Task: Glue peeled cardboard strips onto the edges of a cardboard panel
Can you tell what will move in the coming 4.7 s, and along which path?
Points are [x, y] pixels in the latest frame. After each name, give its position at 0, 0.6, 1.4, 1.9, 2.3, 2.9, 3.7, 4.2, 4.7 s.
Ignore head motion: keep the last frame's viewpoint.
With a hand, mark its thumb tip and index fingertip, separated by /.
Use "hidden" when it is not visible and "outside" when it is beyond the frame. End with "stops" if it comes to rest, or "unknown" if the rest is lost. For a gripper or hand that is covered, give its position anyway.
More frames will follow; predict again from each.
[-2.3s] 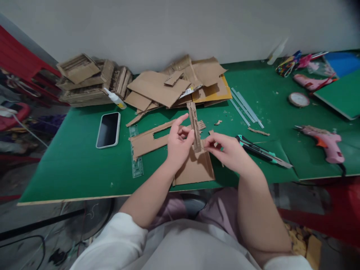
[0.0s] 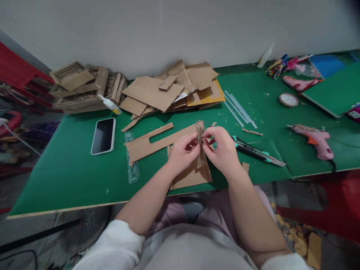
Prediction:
bunch of narrow cardboard strips: [200, 141] [200, 141] [200, 145] [201, 146] [201, 147] [203, 140] [209, 141] [209, 148] [210, 150]
left hand: [201, 145]/[203, 134] [201, 144]/[203, 134] [202, 146]/[203, 132] [203, 148]/[205, 134] [204, 148]/[205, 134] [201, 146]/[208, 139] [209, 149]/[211, 131] [208, 140]/[208, 146] [208, 141]/[207, 145]
right hand: [207, 142]/[202, 137] [205, 142]/[203, 134] [208, 136]/[204, 127] [210, 135]/[205, 131] [210, 134]/[213, 121] [210, 136]/[209, 132] [213, 145]/[214, 141] [218, 146]/[215, 144] [219, 147]/[214, 146]

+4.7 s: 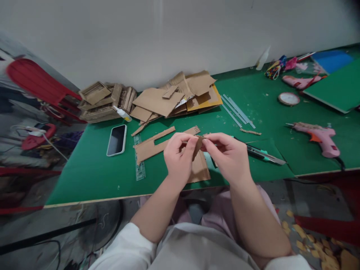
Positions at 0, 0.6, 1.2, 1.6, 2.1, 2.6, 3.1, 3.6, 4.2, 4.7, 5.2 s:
bunch of narrow cardboard strips: [198, 146] [200, 144] [198, 146] [202, 148] [205, 151] [190, 148] [189, 153] [191, 155] [192, 150] [192, 151] [196, 155]
left hand: [195, 137]/[196, 142] [197, 138]/[198, 143] [197, 146]/[197, 144] [193, 155]/[196, 152] [194, 157]/[198, 155] [188, 152]/[187, 140] [192, 159]/[191, 145] [192, 160]/[192, 151] [187, 156]/[183, 147] [184, 156]/[181, 149] [194, 163]/[197, 152]
right hand: [205, 143]/[201, 142] [205, 142]/[199, 141] [205, 152]/[199, 146] [206, 163]/[197, 158] [206, 164]/[197, 162] [195, 160]/[192, 151] [199, 158]/[195, 150] [199, 161]/[195, 159] [204, 158]/[201, 148] [205, 157]/[203, 151] [201, 161]/[195, 150]

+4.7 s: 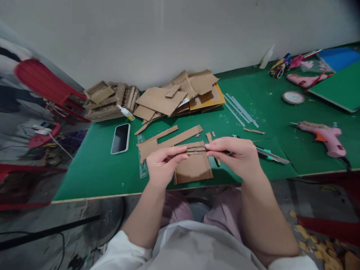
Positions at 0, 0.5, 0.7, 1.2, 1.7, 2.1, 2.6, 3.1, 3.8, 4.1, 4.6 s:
bunch of narrow cardboard strips: [196, 149] [200, 153] [200, 153] [197, 155] [178, 152] [166, 150] [193, 169] [175, 163] [199, 123] [198, 156] [206, 154]
left hand: [187, 154]/[185, 147] [197, 161]/[201, 150] [199, 162]/[200, 152] [192, 164]/[194, 153] [170, 157]/[177, 146] [166, 160]/[168, 145] [186, 187]/[191, 174] [173, 174]/[168, 159] [200, 127]/[202, 127] [200, 160]/[203, 156] [211, 161]/[210, 163]
right hand: [208, 156]/[206, 149] [205, 159]/[199, 148] [205, 160]/[199, 151] [204, 160]/[199, 153] [215, 154]/[215, 145] [217, 145]/[214, 140] [199, 143]/[193, 134] [210, 143]/[208, 135] [224, 145]/[223, 147] [224, 152]/[222, 154] [214, 161]/[213, 164]

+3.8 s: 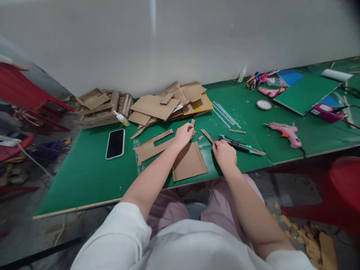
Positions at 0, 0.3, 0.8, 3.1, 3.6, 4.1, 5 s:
bunch of narrow cardboard strips: [192, 125] [194, 154] [200, 151] [202, 153] [199, 156] [200, 156] [196, 155]
left hand: [194, 128]/[195, 129] [196, 156]/[198, 153] [205, 157]/[204, 159] unknown
right hand: [215, 143]/[214, 145] [216, 149]/[214, 151] [207, 158]/[207, 160] [204, 159]/[203, 152] [201, 160]/[198, 153] [203, 160]/[199, 154] [197, 162]/[197, 153]

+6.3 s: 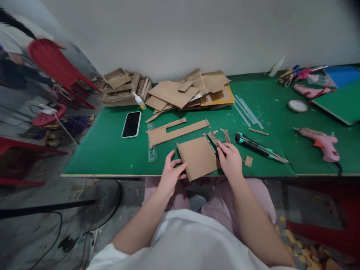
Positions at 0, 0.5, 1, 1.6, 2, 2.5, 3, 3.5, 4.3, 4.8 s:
square cardboard panel: [198, 157] [199, 156] [204, 155] [205, 155] [205, 155] [205, 155] [200, 153] [201, 153] [199, 125] [199, 125]
bunch of narrow cardboard strips: [217, 144] [208, 146] [196, 156] [191, 157] [192, 157] [191, 156] [204, 146] [230, 143] [221, 137] [218, 137]
left hand: [187, 163]/[175, 151] [184, 155]/[179, 142] [189, 156]/[190, 147] [188, 157]/[189, 149] [187, 158]/[189, 149] [188, 159]/[189, 151] [191, 160]/[192, 149] [186, 147]/[187, 135] [218, 134]/[218, 135] [213, 127]/[214, 130]
right hand: [219, 148]/[218, 141] [215, 148]/[214, 141] [199, 155]/[196, 155] [193, 155]/[190, 147] [195, 155]/[192, 151] [193, 161]/[189, 155] [203, 159]/[200, 153] [232, 152]/[231, 139] [229, 147]/[226, 134] [222, 133]/[218, 129]

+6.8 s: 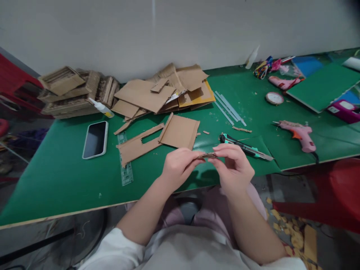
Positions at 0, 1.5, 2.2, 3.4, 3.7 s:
bunch of narrow cardboard strips: [207, 156] [199, 166] [199, 165] [201, 157] [202, 155]
left hand: [202, 161]/[206, 157] [205, 162]/[207, 168] [199, 160]/[198, 181] [189, 166]/[189, 162] [189, 168]/[187, 159]
right hand: [210, 159]/[217, 156] [201, 148]/[200, 154] [201, 145]/[200, 153] [213, 142]/[206, 147] [202, 153]/[198, 152]

